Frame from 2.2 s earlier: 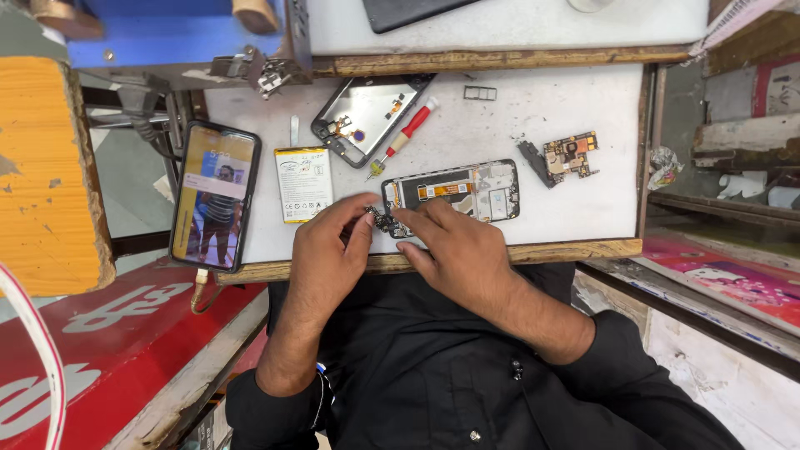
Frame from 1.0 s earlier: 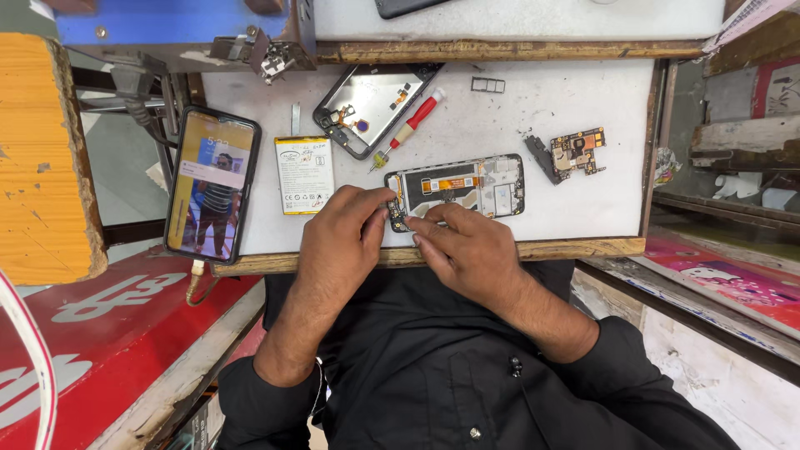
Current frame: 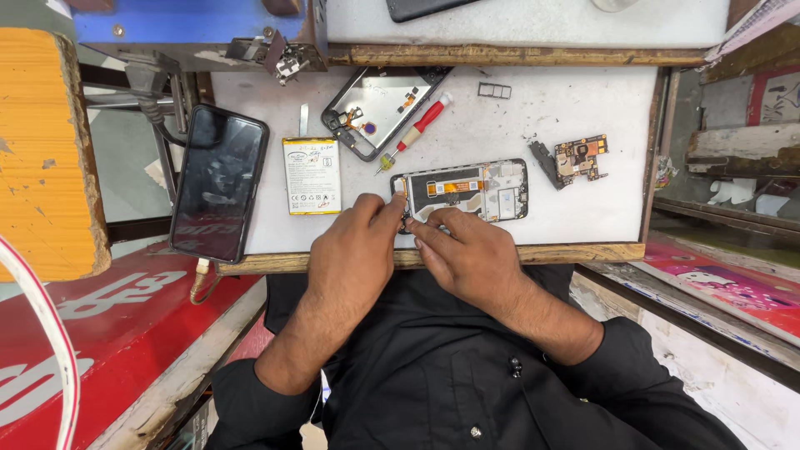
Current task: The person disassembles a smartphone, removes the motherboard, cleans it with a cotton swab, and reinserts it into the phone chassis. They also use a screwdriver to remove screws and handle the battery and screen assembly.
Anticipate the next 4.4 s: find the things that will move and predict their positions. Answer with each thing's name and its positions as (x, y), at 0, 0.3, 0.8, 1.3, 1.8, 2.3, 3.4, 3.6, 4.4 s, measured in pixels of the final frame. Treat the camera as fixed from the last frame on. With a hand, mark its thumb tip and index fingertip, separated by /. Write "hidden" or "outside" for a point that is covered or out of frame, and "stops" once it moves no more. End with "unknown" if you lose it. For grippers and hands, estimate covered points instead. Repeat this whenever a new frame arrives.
open phone chassis: (460, 195) (460, 194) (461, 194) (463, 196) (477, 196) (472, 198) (466, 160) stops
phone motherboard: (580, 159) (580, 159) (580, 159) (580, 159) (580, 159) (588, 161) (616, 156) stops
small charging circuit board: (404, 217) (403, 216) (402, 216) (405, 217) hidden hidden hidden hidden (489, 225)
left hand: (394, 227)/(401, 198) (380, 240)/(399, 206) (379, 240)/(400, 209) (366, 227)/(365, 206) (425, 228)/(424, 203) (434, 230)/(427, 186) (460, 219)/(422, 173) (476, 235)/(438, 193) (487, 239)/(479, 226)
right hand: (420, 243)/(412, 222) (418, 244)/(410, 221) (417, 246)/(409, 222) (461, 247)/(450, 237) (583, 217)/(580, 204) (600, 192)/(612, 141) (569, 201)/(571, 194) (495, 241)/(500, 211) (511, 240)/(503, 218)

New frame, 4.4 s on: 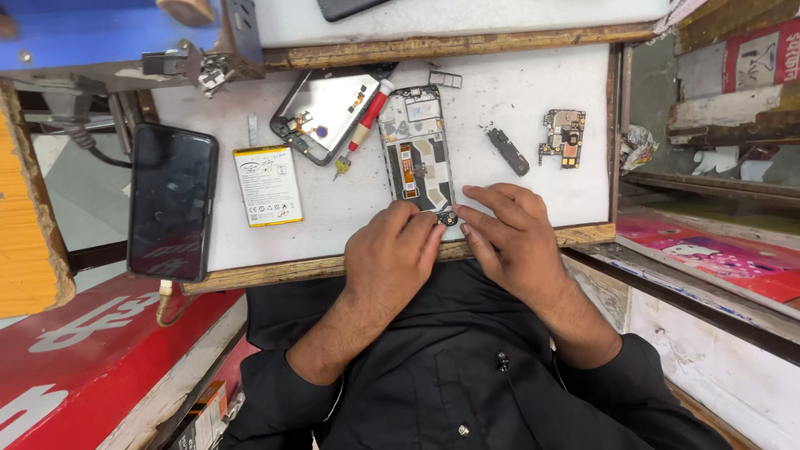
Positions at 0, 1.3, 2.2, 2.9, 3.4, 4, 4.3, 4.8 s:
left hand: (441, 232)/(432, 220) (440, 225)/(433, 218) (440, 223)/(433, 218) (420, 240)/(428, 216) (416, 248)/(436, 221) stops

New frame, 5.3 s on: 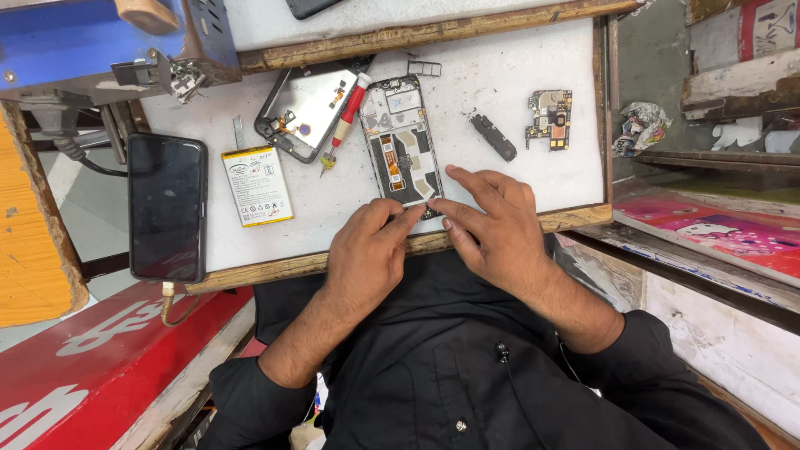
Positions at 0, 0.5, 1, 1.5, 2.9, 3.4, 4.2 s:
left hand: (399, 238)/(420, 206) (400, 237)/(425, 208) (403, 233)/(424, 208) (416, 230)/(429, 208) (407, 237)/(425, 211) (421, 251)/(421, 227) (214, 207)/(127, 156)
right hand: (451, 225)/(435, 201) (451, 223)/(436, 201) (457, 220)/(437, 200) (447, 216)/(438, 201) (439, 209)/(438, 198) (436, 204)/(435, 197) (435, 245)/(431, 243)

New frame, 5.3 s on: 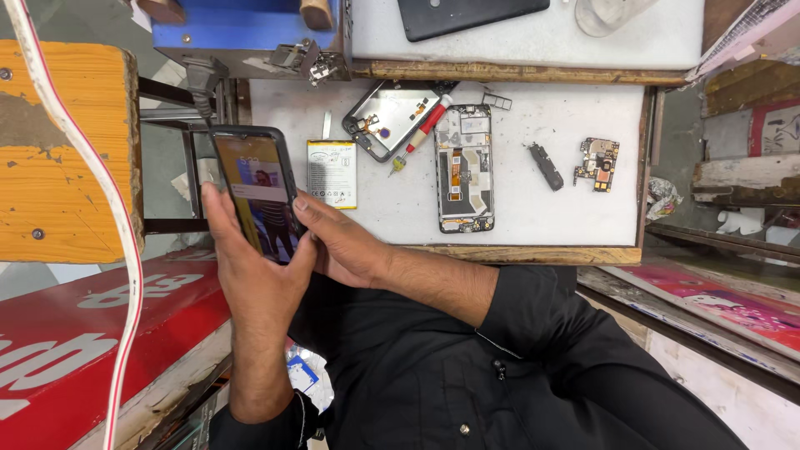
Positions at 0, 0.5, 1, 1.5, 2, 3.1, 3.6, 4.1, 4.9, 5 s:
phone motherboard: (598, 162) (598, 162) (598, 162) (598, 162) (598, 162) (607, 164) (536, 209) (515, 197) (524, 194) (526, 194)
red-handled screwdriver: (421, 132) (421, 132) (421, 132) (421, 132) (421, 132) (421, 132) (421, 132) (421, 132) (320, 101) (326, 91)
smartphone in black case: (260, 198) (264, 194) (266, 197) (266, 197) (277, 181) (270, 161) stops
left hand: (310, 236)/(205, 187) (305, 233)/(220, 189) (286, 225)/(228, 180) (289, 229)/(236, 178) (305, 204)/(227, 145) (409, 189)/(412, 175) (489, 239)/(481, 198) (462, 183)/(458, 156) (326, 122)/(311, 121) (333, 97)/(315, 94)
right hand: (301, 201)/(269, 189) (312, 190)/(270, 198) (318, 186)/(270, 196) (320, 184)/(269, 194) (342, 201)/(295, 198) (613, 183)/(627, 132) (566, 205)/(560, 182) (541, 197)/(547, 175) (543, 199)/(549, 164) (543, 200)/(549, 167)

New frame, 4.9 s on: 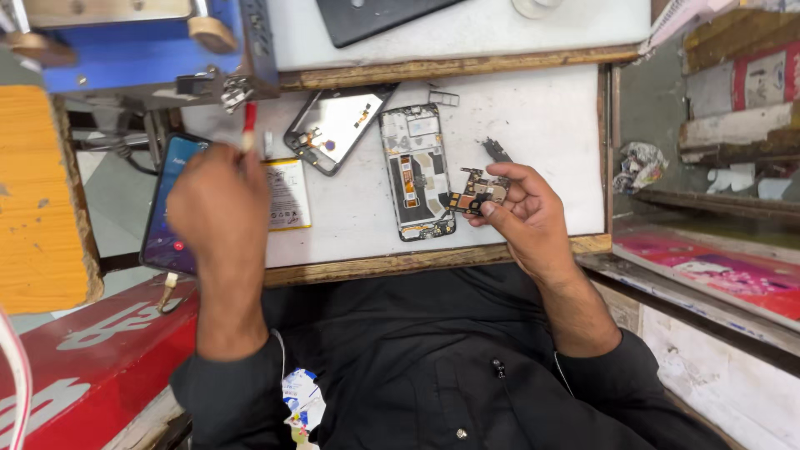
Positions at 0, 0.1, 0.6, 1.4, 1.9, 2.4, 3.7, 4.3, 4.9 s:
phone motherboard: (480, 194) (481, 195) (479, 188) (472, 191) (469, 196) (537, 144) (483, 198) (486, 203) (491, 206)
left hand: (252, 155)/(235, 156) (256, 127)/(236, 127) (269, 149)/(253, 150) (378, 226)/(368, 221) (424, 230)/(425, 217) (383, 223)/(380, 212) (445, 222)/(441, 208) (451, 224)/(443, 216) (453, 225)/(448, 218)
right hand: (487, 206)/(490, 169) (487, 207)/(489, 172) (484, 204)/(488, 163) (478, 207)/(485, 175) (475, 203)/(465, 176) (539, 151)/(538, 138) (481, 210)/(482, 186) (476, 219)/(485, 194) (472, 222)/(486, 201)

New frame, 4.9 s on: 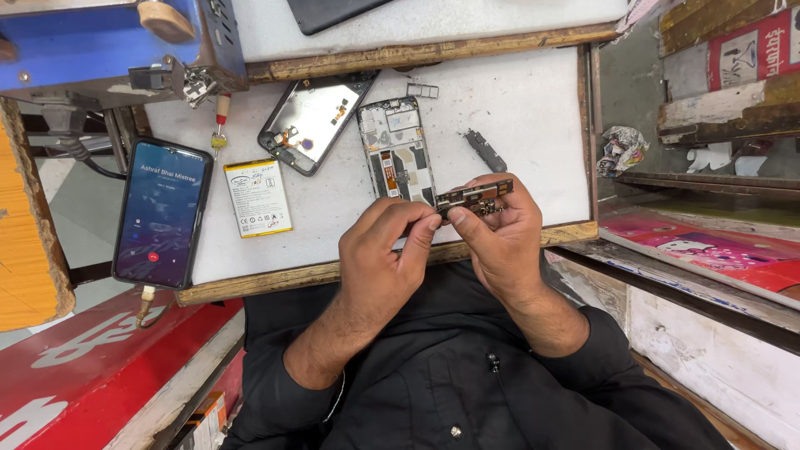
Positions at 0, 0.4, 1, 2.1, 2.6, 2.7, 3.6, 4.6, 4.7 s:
phone motherboard: (474, 196) (466, 204) (466, 197) (469, 188) (512, 174) (524, 170) (537, 162) stops
black plastic speaker module: (485, 151) (485, 151) (485, 151) (485, 151) (485, 151) (485, 151) (485, 151) (444, 197) (433, 203)
small silver metal strip: hidden hidden hidden hidden (267, 219) (262, 222) hidden (305, 204) (305, 204)
left hand: (436, 217)/(430, 210) (429, 219)/(426, 218) (430, 221)/(423, 215) (435, 228)/(432, 208) (254, 215)/(251, 204) (254, 223)/(254, 213) (319, 212)/(312, 200) (429, 218)/(421, 191) (421, 221)/(416, 197)
right hand: (457, 214)/(469, 192) (451, 217)/(462, 197) (456, 210)/(461, 186) (472, 194)/(465, 179) (504, 188)/(518, 161) (508, 187)/(528, 156) (514, 162)/(516, 130) (450, 200)/(436, 196) (455, 197)/(442, 193)

